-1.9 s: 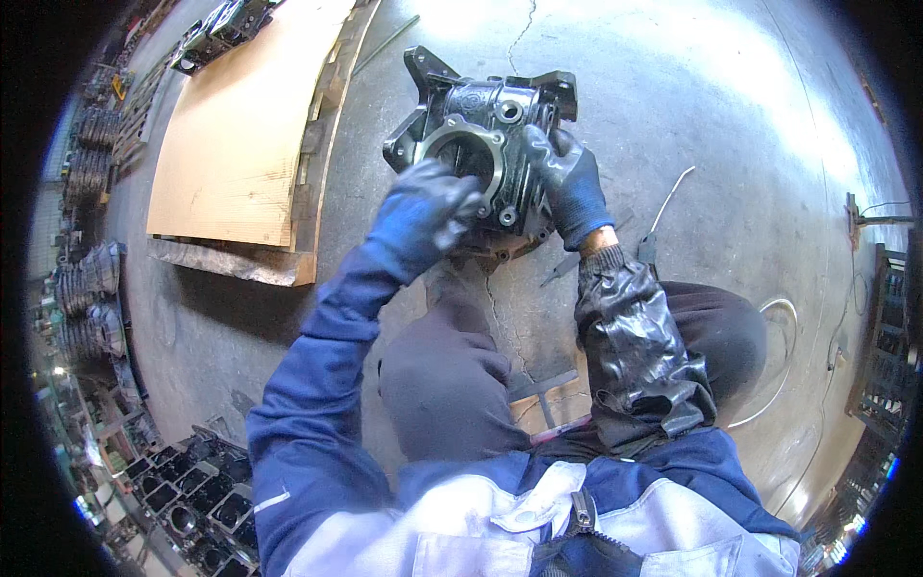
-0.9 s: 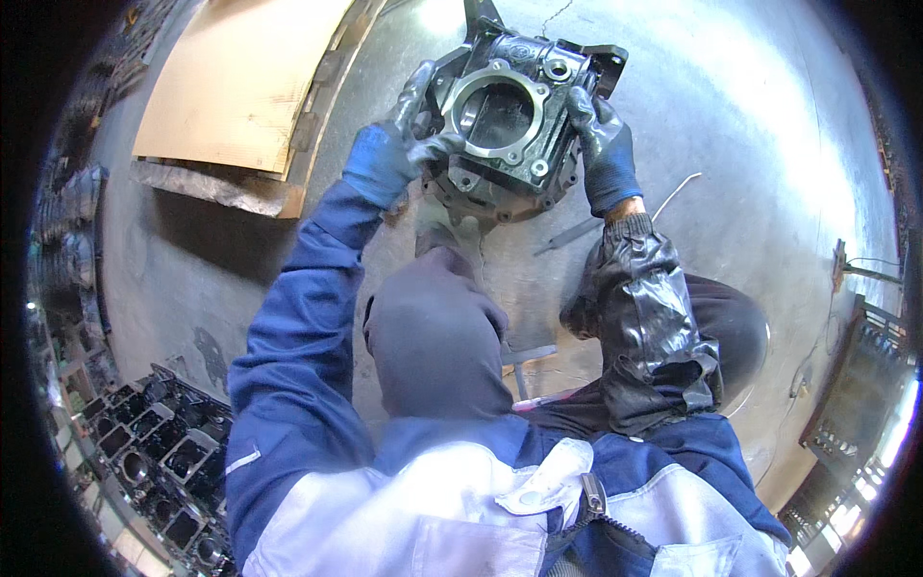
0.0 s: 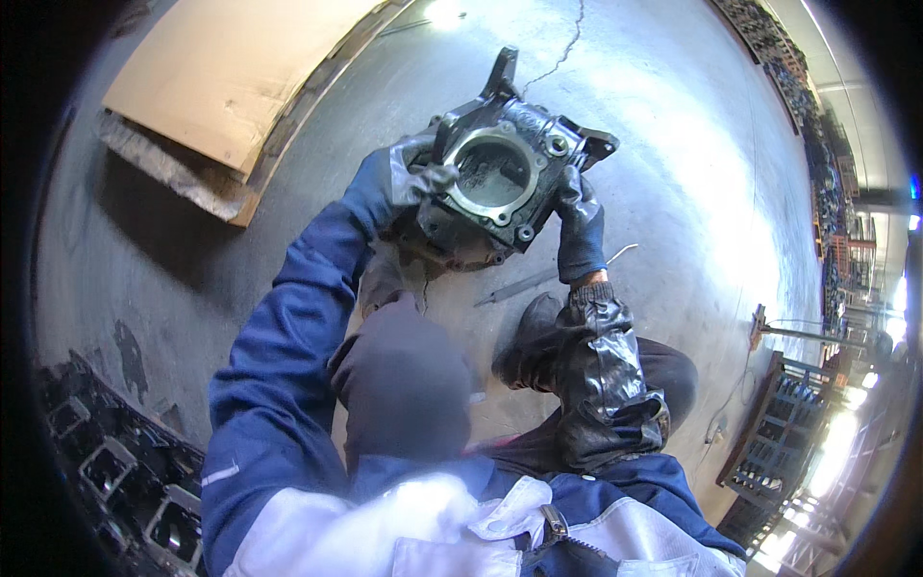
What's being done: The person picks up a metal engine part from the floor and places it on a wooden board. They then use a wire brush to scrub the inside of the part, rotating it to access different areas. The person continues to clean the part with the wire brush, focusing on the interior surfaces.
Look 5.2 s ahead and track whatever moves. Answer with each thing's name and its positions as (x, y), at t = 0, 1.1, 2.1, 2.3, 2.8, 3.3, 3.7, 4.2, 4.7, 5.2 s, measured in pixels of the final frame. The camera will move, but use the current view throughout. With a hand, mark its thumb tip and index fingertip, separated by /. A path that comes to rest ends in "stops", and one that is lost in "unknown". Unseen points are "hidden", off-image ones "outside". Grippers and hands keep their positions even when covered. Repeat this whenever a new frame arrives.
black cast metal gearbox housing: (502, 173) (496, 175) (496, 174) (494, 175) (492, 177) (498, 177) (501, 178) (512, 174) (508, 173) (478, 171)
left hand: (451, 168)/(442, 145) (457, 134)/(468, 118) (462, 132)/(462, 120) (460, 132)/(460, 119) (464, 126)/(466, 106) (485, 131)/(500, 109) (489, 132)/(499, 115) (495, 144)/(508, 129) (487, 135)/(511, 121) (455, 84)/(446, 71)
right hand: (568, 172)/(554, 170) (762, 211)/(755, 163) (781, 249)/(775, 203) (781, 246)/(774, 200) (781, 239)/(773, 195) (778, 229)/(768, 187) (771, 223)/(760, 184) (758, 218)/(746, 180) (748, 211)/(735, 176) (535, 269)/(540, 278)

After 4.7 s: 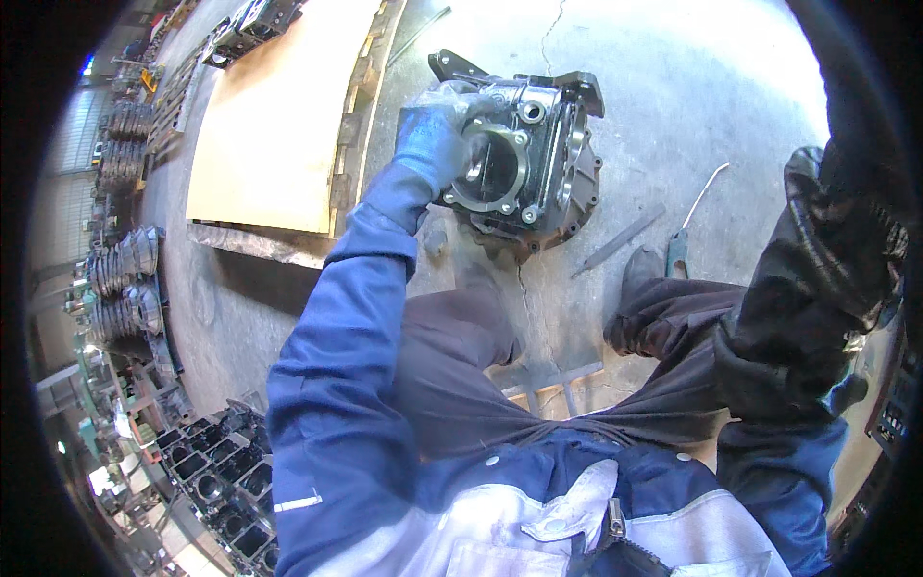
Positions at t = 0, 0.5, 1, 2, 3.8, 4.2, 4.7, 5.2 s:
flat metal file: (620, 239) (620, 239) (626, 235) (708, 142) (544, 99) (537, 108) (553, 112) (584, 129)
left hand: (479, 131)/(491, 108) (432, 99)/(424, 89) (437, 122)/(441, 122) (454, 106)/(457, 110) (459, 103)/(467, 116) (459, 102)/(465, 113) (464, 104)/(460, 108) (463, 101)/(461, 106)
right hand: (726, 98)/(688, 55) (623, 225)/(634, 232) (602, 253)/(616, 259) (708, 167)/(705, 149) (617, 105)/(614, 97) (589, 101)/(599, 91) (613, 105)/(625, 98) (649, 134)/(651, 129)

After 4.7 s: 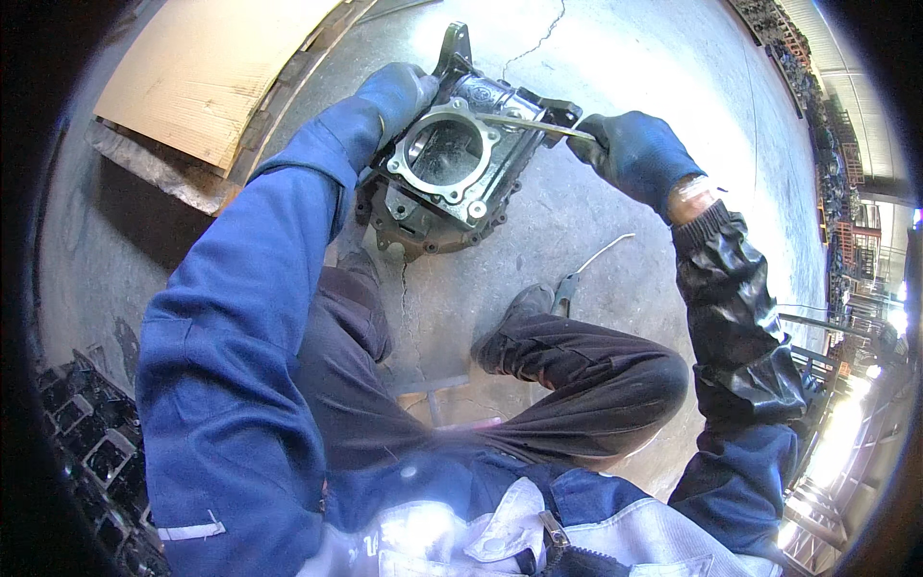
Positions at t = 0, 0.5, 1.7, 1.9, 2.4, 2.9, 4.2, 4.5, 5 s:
black cast metal gearbox housing: (456, 156) (458, 154) (451, 161) (454, 162) (451, 164) (498, 161) (450, 150) (483, 154) (614, 210)
flat metal file: (534, 125) (553, 151) (534, 212) (524, 224) (531, 222) (630, 302) (620, 335) stops
air blow gun with long nozzle: (568, 287) (568, 287) (568, 287) (568, 287) (568, 287) (568, 287) (573, 285) (587, 293) (710, 315)
left hand: (436, 84)/(425, 87) (436, 81)/(426, 85) (451, 85)/(451, 85) (447, 85)/(450, 86) (449, 83)/(436, 85) (476, 214)/(493, 189) (399, 114)/(380, 68) (427, 101)/(419, 53) (745, 294)/(740, 273)
right hand: (585, 141)/(592, 140) (603, 176)/(604, 173) (583, 231)/(590, 228) (579, 236)/(581, 230) (592, 233)/(589, 227) (628, 324)/(628, 320) (552, 297)/(566, 296) (573, 304)/(578, 299) (681, 322)/(689, 297)

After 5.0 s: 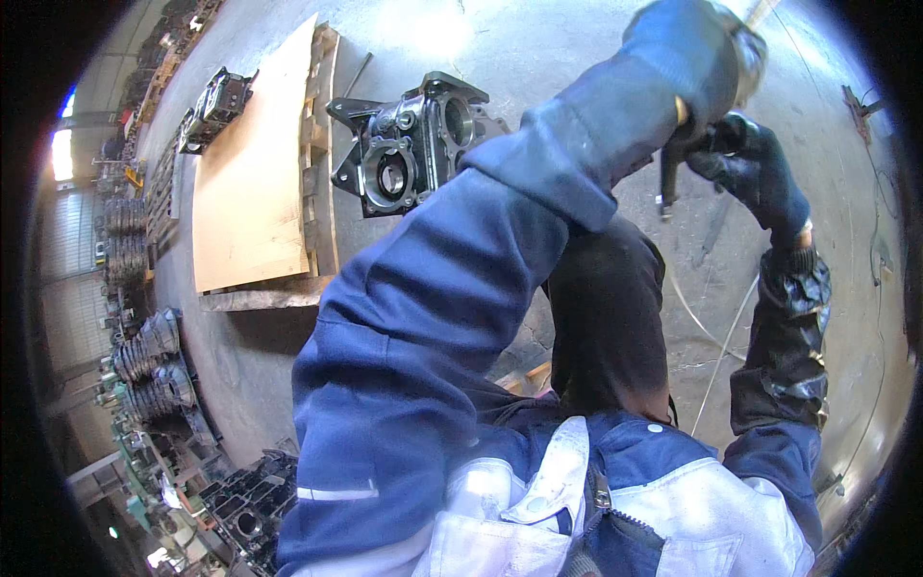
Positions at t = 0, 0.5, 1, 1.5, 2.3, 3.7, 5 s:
black cast metal gearbox housing: (415, 149) (415, 149) (429, 159) (426, 164) (428, 159) (328, 216) (409, 170)
air blow gun with long nozzle: (689, 130) (739, 135) (662, 139) (570, 113) (563, 110) (489, 100) (581, 135)
left hand: (730, 75)/(712, 59) (671, 35)/(675, 49) (368, 169)/(342, 157) (371, 168)/(343, 156) (375, 165)/(347, 156) (350, 149)/(377, 132) (347, 176)/(358, 179)
right hand: (695, 162)/(688, 129) (731, 158)/(740, 141) (687, 178)/(689, 169) (614, 136)/(618, 133) (603, 135)/(606, 129) (538, 116)/(562, 102) (616, 166)/(628, 162)

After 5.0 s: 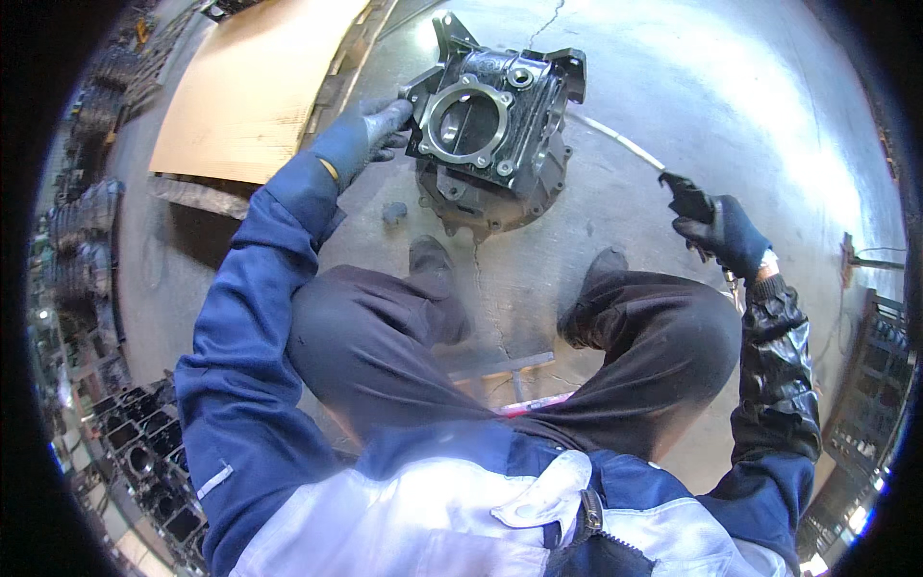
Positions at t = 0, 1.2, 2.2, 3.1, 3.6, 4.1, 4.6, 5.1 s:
black cast metal gearbox housing: (490, 130) (490, 133) (492, 130) (492, 127) (490, 127) (508, 120) (509, 113) (501, 110)
air blow gun with long nozzle: (682, 192) (660, 159) (606, 147) (651, 173) (685, 190) (735, 241) (742, 239) (637, 201)
left hand: (409, 100)/(409, 111) (432, 114)/(429, 118) (435, 115)/(435, 113) (432, 108)/(445, 110) (441, 98)/(450, 92) (483, 69)/(465, 82) (493, 30)/(494, 40) (498, 14)/(481, 25)
right hand: (681, 227)/(686, 228) (694, 196)/(700, 180) (649, 167)/(662, 159) (670, 210)/(679, 204) (698, 227)/(706, 224) (734, 279)/(738, 267) (735, 273)/(738, 258) (641, 229)/(648, 227)

